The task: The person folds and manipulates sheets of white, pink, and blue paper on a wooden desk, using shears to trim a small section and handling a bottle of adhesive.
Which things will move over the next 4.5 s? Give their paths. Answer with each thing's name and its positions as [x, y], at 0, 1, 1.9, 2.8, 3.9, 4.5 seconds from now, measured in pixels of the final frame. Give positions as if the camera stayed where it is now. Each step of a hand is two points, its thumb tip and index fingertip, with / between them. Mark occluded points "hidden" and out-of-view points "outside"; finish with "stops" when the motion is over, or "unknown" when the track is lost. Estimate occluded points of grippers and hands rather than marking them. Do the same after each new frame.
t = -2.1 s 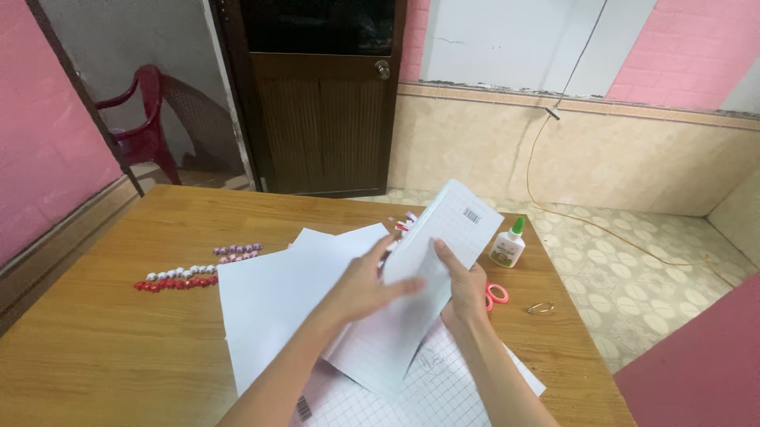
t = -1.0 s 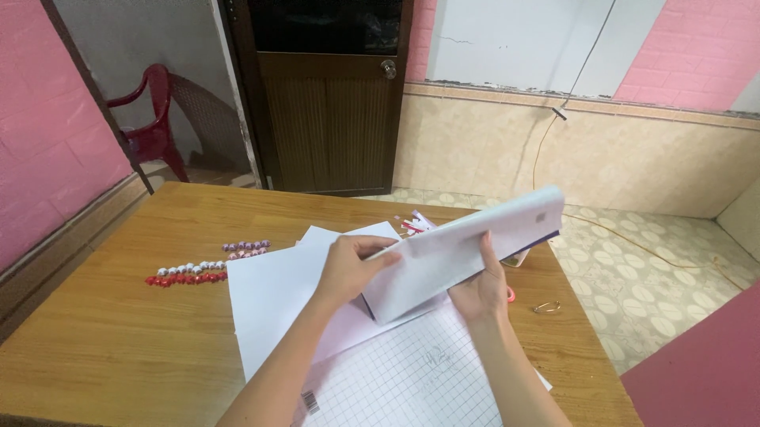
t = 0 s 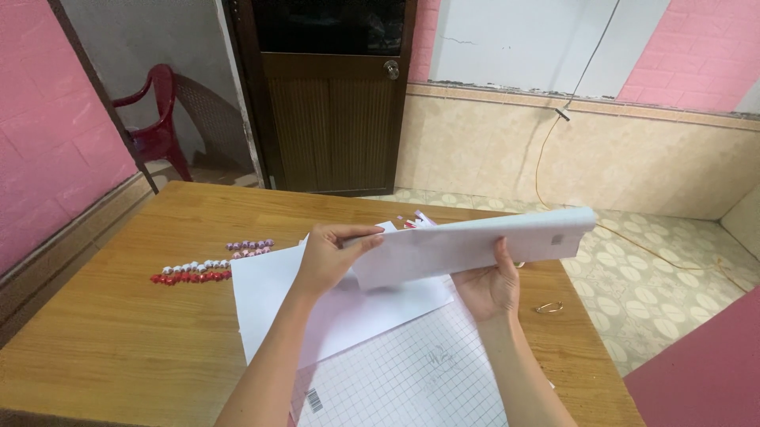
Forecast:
blue paper sheet with white grid backing: [468, 248] [425, 275] [384, 315] [372, 333] [403, 351] [405, 346]
left hand: [382, 243]/[382, 228] [421, 263]/[426, 251] [398, 264]/[403, 246] [414, 254]/[408, 232] [409, 266]/[413, 259] [408, 260]/[400, 242]
right hand: [500, 235]/[495, 228] [433, 259]/[437, 250] [442, 244]/[445, 236] [415, 266]/[421, 256] [418, 263]/[401, 267] [433, 264]/[425, 249]

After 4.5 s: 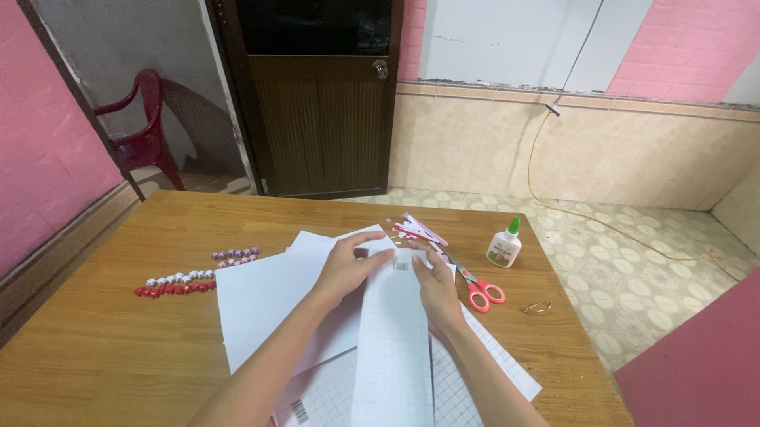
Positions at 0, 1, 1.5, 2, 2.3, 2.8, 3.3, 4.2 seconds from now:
blue paper sheet with white grid backing: [393, 338] [368, 332] [368, 342] [393, 351] [402, 351] [409, 355] [446, 358] [408, 348]
left hand: [394, 252]/[386, 235] [371, 243]/[371, 228] [390, 263]/[382, 238] [418, 282]/[415, 247] [424, 289]/[411, 260] [428, 294]/[393, 277] [412, 265]/[390, 285] [383, 253]/[363, 250]
right hand: [420, 256]/[412, 242] [415, 262]/[415, 244] [411, 261]/[414, 252] [404, 266]/[405, 251] [400, 266]/[400, 247] [397, 273]/[399, 261] [397, 269]/[388, 263] [401, 263]/[401, 258]

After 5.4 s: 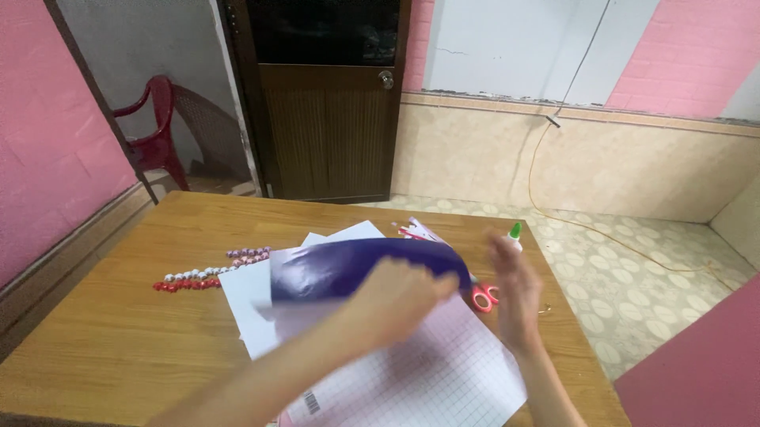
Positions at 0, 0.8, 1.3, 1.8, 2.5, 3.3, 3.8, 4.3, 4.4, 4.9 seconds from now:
blue paper sheet with white grid backing: [362, 270] [380, 308] [387, 321] [378, 323] [388, 329] [392, 354] stops
left hand: [423, 299]/[446, 290] [336, 351]/[346, 337] [319, 309]/[287, 318] [321, 300]/[296, 319] [330, 311]/[322, 324] [326, 326]/[317, 329] [329, 326]/[314, 328] [328, 325]/[313, 334] [328, 326]/[311, 336] [326, 327]/[298, 345]
right hand: [511, 272]/[496, 232] [466, 369]/[437, 349] [484, 313]/[488, 288] [364, 347]/[365, 306] [366, 378]/[369, 320] [373, 378]/[371, 338] [385, 363]/[372, 338] stops

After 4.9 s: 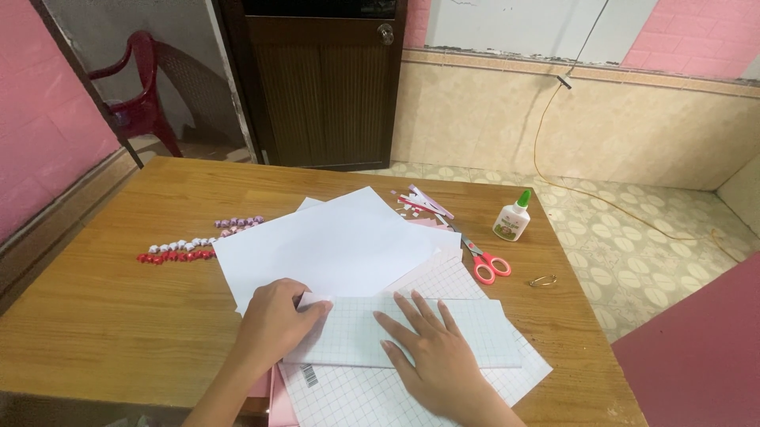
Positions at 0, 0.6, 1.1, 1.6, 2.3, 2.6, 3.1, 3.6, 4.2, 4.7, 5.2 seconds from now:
left hand: [326, 303]/[296, 322] [325, 303]/[301, 322] [325, 303]/[303, 320] [311, 299]/[307, 290] [370, 344]/[365, 303] [368, 344]/[363, 304] [385, 352]/[364, 303] [406, 353]/[382, 299] [400, 314]/[401, 299] [398, 298]/[406, 302] [395, 299]/[399, 310]
right hand: [387, 344]/[376, 314] [386, 341]/[391, 307] [385, 344]/[391, 301] [385, 343]/[389, 299] [378, 348]/[377, 306] [378, 349]/[378, 306] [431, 343]/[433, 302] [417, 344]/[416, 301] [415, 342]/[430, 290] [416, 342]/[430, 297] [417, 342]/[422, 298]

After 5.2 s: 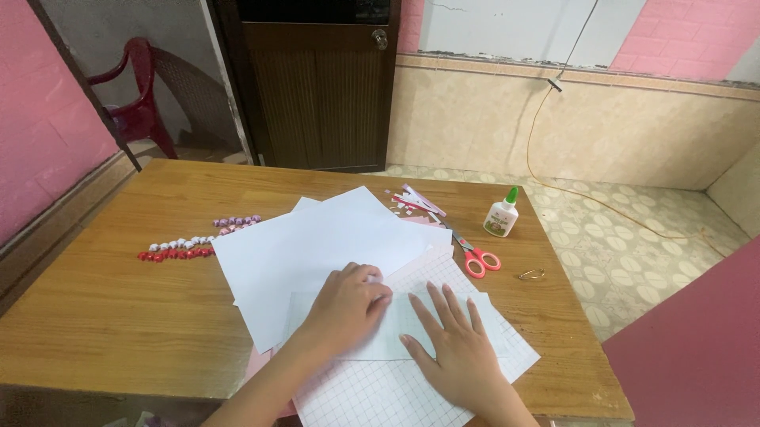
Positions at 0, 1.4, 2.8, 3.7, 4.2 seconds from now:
blue paper sheet with white grid backing: [393, 327] [392, 330] [372, 327] [509, 362] [509, 362]
plain white paper sheet: [315, 255] [315, 255] [315, 255] [315, 255] [295, 253]
left hand: [384, 297]/[388, 308] [375, 339]/[372, 301] [318, 344]/[314, 297] [388, 300]/[396, 284] [342, 272]/[373, 232]
right hand: [406, 338]/[411, 296] [381, 351]/[380, 306] [476, 330]/[476, 289] [452, 375]/[430, 350] [465, 347]/[447, 323]

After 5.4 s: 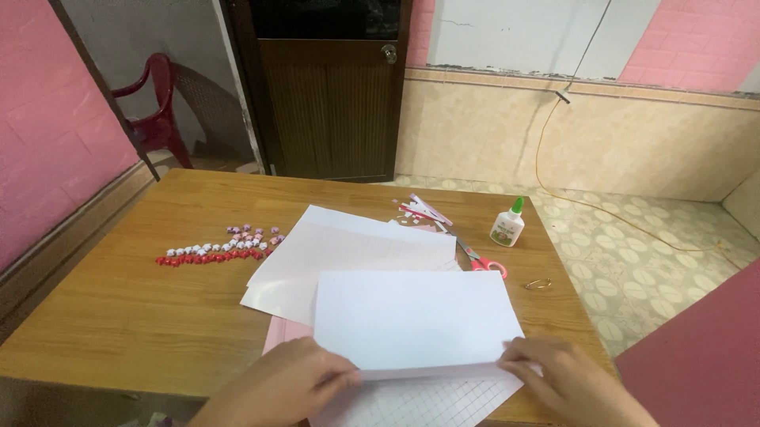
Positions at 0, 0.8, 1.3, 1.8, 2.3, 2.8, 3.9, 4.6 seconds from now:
plain white paper sheet: [416, 323] [403, 333] [400, 332] [403, 330] [404, 331] [407, 339] [417, 343] [400, 338]
left hand: [357, 380]/[345, 400] [353, 316]/[318, 318] [373, 312]/[369, 313] [382, 296]/[382, 306] [393, 304]/[389, 304] [394, 306]/[394, 311] [419, 304]/[429, 301] [406, 296]/[425, 282]
right hand: [509, 366]/[500, 366] [415, 335]/[411, 309] [411, 332]/[406, 307] [401, 342]/[406, 303] [404, 340]/[409, 305] [408, 341]/[408, 310] [428, 329]/[454, 294] [474, 291]/[466, 284]

